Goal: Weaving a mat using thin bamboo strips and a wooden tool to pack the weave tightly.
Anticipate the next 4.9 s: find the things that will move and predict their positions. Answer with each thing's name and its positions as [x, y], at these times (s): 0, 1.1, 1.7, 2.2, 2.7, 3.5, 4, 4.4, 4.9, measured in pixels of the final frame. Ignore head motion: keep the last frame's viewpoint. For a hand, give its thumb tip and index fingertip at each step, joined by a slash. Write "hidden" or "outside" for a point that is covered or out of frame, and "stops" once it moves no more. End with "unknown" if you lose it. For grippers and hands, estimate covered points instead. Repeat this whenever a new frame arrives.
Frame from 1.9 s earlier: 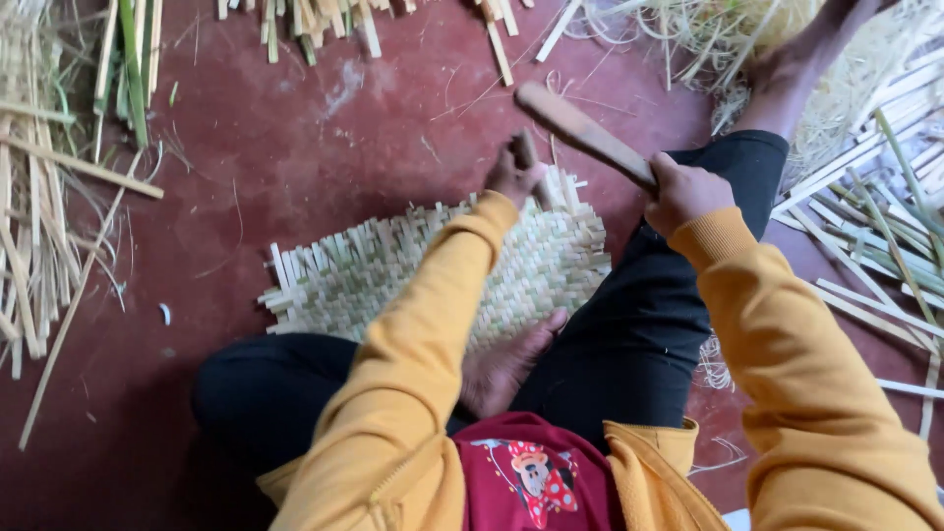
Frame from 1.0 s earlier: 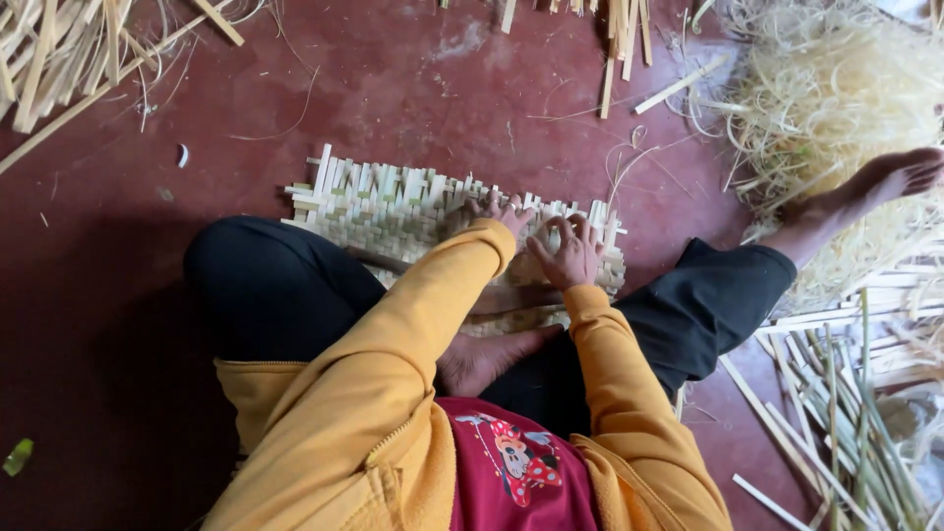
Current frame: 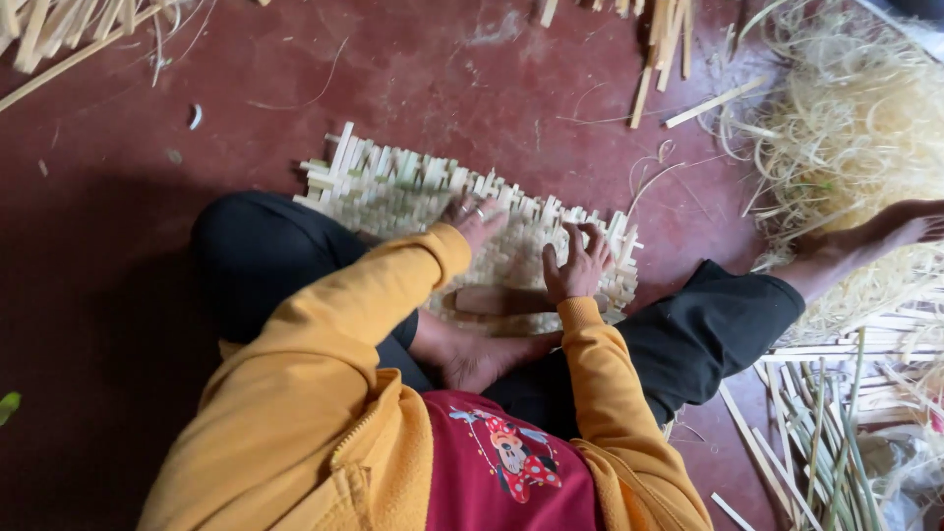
left hand: [473, 249]/[508, 219] [470, 233]/[491, 229] [446, 227]/[481, 202] [456, 223]/[492, 202] [489, 238]/[507, 208] [408, 188]/[425, 171] [434, 181]/[414, 175] [396, 196]/[425, 182] [403, 213]/[426, 192]
right hand: [542, 248]/[560, 223] [489, 240]/[505, 234] [494, 252]/[520, 215] [491, 248]/[514, 211] [499, 251]/[515, 221] [478, 245]/[490, 208] [418, 217]/[434, 183] [420, 218]/[435, 184] [421, 233]/[434, 187]

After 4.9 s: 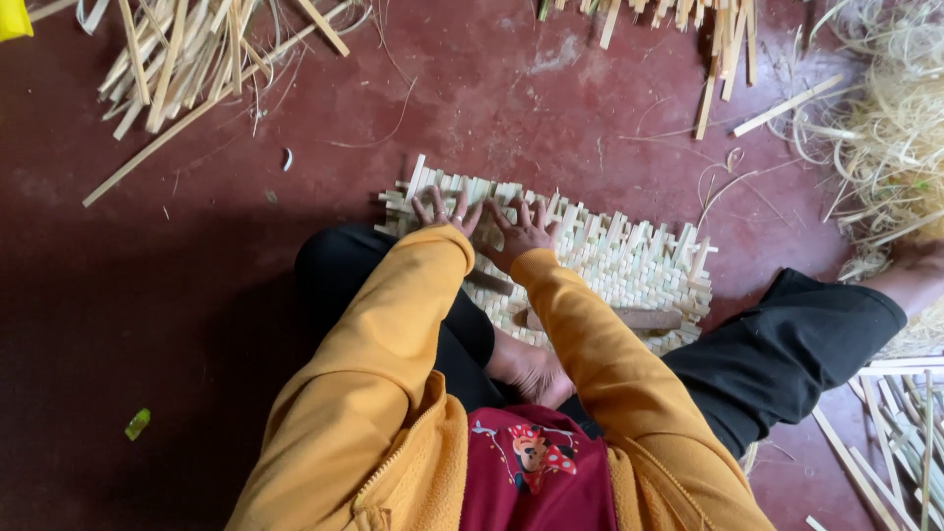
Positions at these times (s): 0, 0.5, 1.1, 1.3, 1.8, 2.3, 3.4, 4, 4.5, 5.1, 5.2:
flat wooden mallet: [619, 319] [619, 319] [619, 319] [619, 319] [619, 319] [595, 305] [617, 257] [618, 257] [618, 257] [630, 49] [573, 49]
short wooden peg: [487, 280] [487, 280] [487, 280] [487, 280] [487, 280] hidden [566, 174] [464, 151] [453, 149] [469, 149] [467, 148]
left hand: [460, 230]/[482, 208] [482, 233]/[484, 219] [591, 265]/[634, 239] [596, 270]/[638, 231] [589, 265]/[620, 243] [492, 283]/[488, 261] [563, 185]/[549, 169] [465, 164]/[448, 143] [461, 171]/[445, 148] [462, 179]/[461, 166] [463, 181]/[459, 165]
right hand: [478, 251]/[490, 205] [656, 276]/[655, 261] [639, 266]/[660, 243] [641, 262]/[666, 249] [646, 268]/[659, 251] [614, 316]/[621, 294] [621, 295]/[639, 302] [618, 298]/[634, 302] [622, 299]/[638, 301] [598, 115]/[617, 82] [577, 127]/[590, 103]

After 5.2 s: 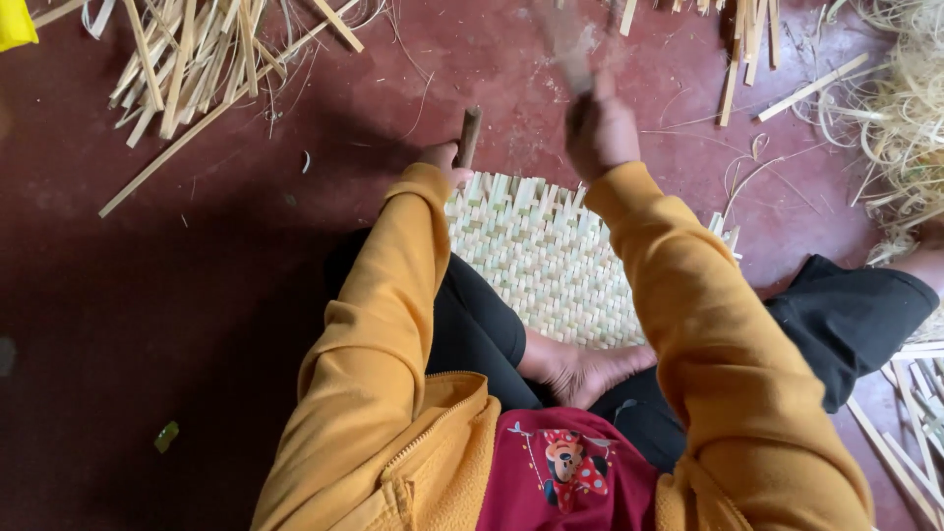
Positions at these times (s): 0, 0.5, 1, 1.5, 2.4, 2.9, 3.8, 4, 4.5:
flat wooden mallet: [565, 37] [516, 82] [638, 85] [660, 65] [580, 103] [652, 106] [581, 150] [644, 105] [777, 87]
short wooden peg: [466, 146] [467, 144] [495, 152] [498, 155] [489, 158] [527, 156] [525, 166] [546, 158] [557, 162]
left hand: [469, 177]/[464, 161] [475, 181]/[460, 164] [499, 180]/[479, 177] [490, 184]/[488, 173] [492, 191]/[481, 171] [526, 180]/[510, 168] [516, 186]/[512, 170] [532, 181]/[524, 173] [547, 187]/[527, 185]
right hand: [579, 116]/[591, 90] [578, 157]/[582, 142] [600, 174]/[607, 160] [615, 124]/[624, 108] [610, 192]/[618, 179] [630, 209]/[636, 198] [623, 191]/[628, 189] [652, 195]/[656, 189] [693, 136]/[717, 112]

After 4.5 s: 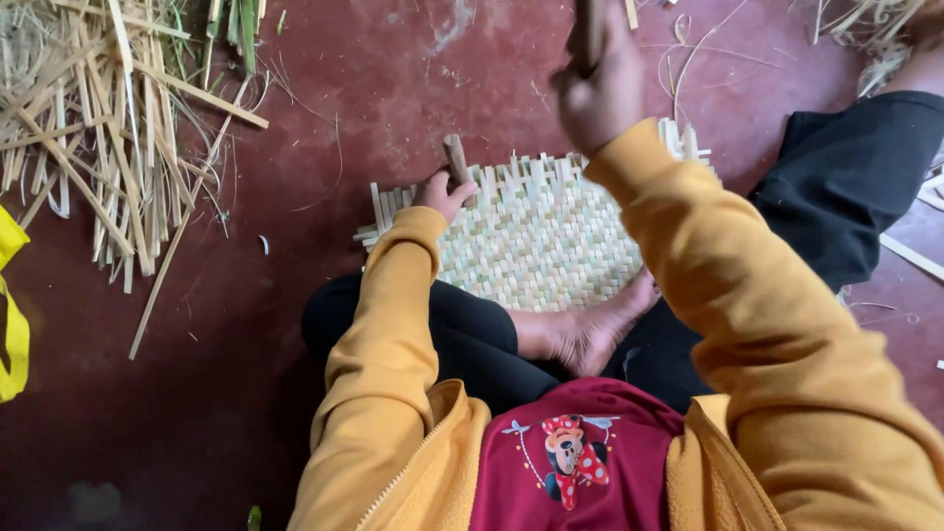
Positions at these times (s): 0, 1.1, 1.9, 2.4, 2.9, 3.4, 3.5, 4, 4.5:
flat wooden mallet: [590, 18] [712, 10] [578, 124] [727, 6] [551, 140] [676, 57] [741, 50] [592, 96] [642, 106]
short wooden peg: [459, 167] [480, 167] [500, 154] [505, 156] [508, 164] [535, 152] [533, 153] [527, 154] [541, 146]
left hand: [478, 185]/[463, 189] [491, 189]/[481, 183] [515, 168]/[500, 165] [516, 176]/[505, 165] [522, 181]/[508, 169] [548, 172]/[531, 158] [546, 173]/[527, 157] [546, 177]/[525, 162] [569, 157]/[556, 143]
right hand: [566, 87]/[574, 55] [652, 94]/[670, 63] [640, 195]/[645, 182] [699, 98]/[706, 59] [618, 180]/[620, 160] [718, 168]/[732, 150] [746, 149]/[762, 130] [654, 168]/[659, 154] [701, 183]/[714, 168]

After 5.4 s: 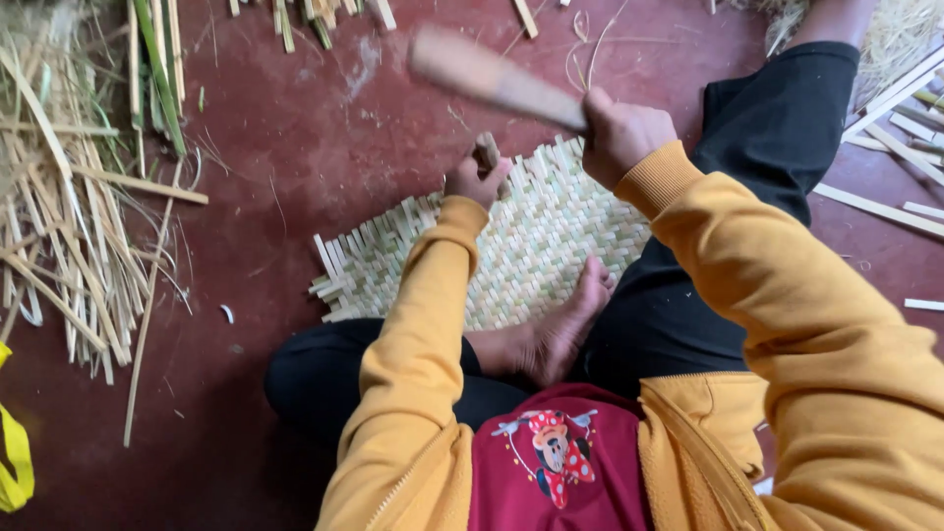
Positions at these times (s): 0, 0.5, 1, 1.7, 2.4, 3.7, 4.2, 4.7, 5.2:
flat wooden mallet: [509, 86] [578, 42] [720, 21] [542, 129] [607, 66] [640, 47] [701, 35] [623, 94] outside
short wooden peg: [491, 161] [499, 159] [513, 157] [514, 163] [516, 152] [538, 144] [558, 148] [557, 145] [567, 134]
left hand: [503, 165]/[498, 169] [509, 157]/[503, 157] [519, 167]/[511, 163] [524, 171]/[511, 171] [522, 161]/[515, 160] [547, 150]/[533, 151] [565, 154]/[550, 147] [572, 147]/[554, 144] [578, 143]/[561, 139]
right hand: [590, 138]/[594, 133] [653, 104]/[651, 87] [689, 57]/[700, 55] [634, 136]/[637, 127] [675, 148]/[679, 137] [714, 125]/[714, 116] [720, 100]/[721, 72] [701, 158]/[718, 148] [812, 46]/outside

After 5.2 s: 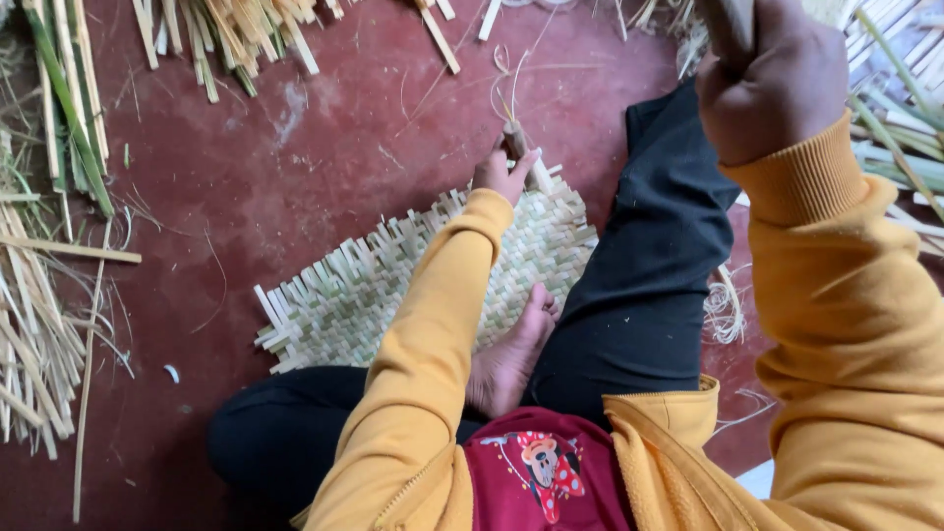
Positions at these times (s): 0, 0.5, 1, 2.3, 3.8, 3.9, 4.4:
flat wooden mallet: [729, 22] [553, 167] [463, 344] [425, 373] stops
short wooden peg: [519, 149] [434, 195] [363, 403] outside stops
left hand: [534, 157]/[519, 154] [482, 163]/[465, 159] [438, 319]/[426, 309] [467, 261]/[467, 221] [459, 266]/[438, 236] stops
right hand: [730, 64]/[729, 22] [626, 232]/[634, 213] [527, 299]/[525, 270] [508, 246]/[487, 214] [544, 203]/[524, 193] [538, 206]/[517, 188] [528, 210]/[508, 202]

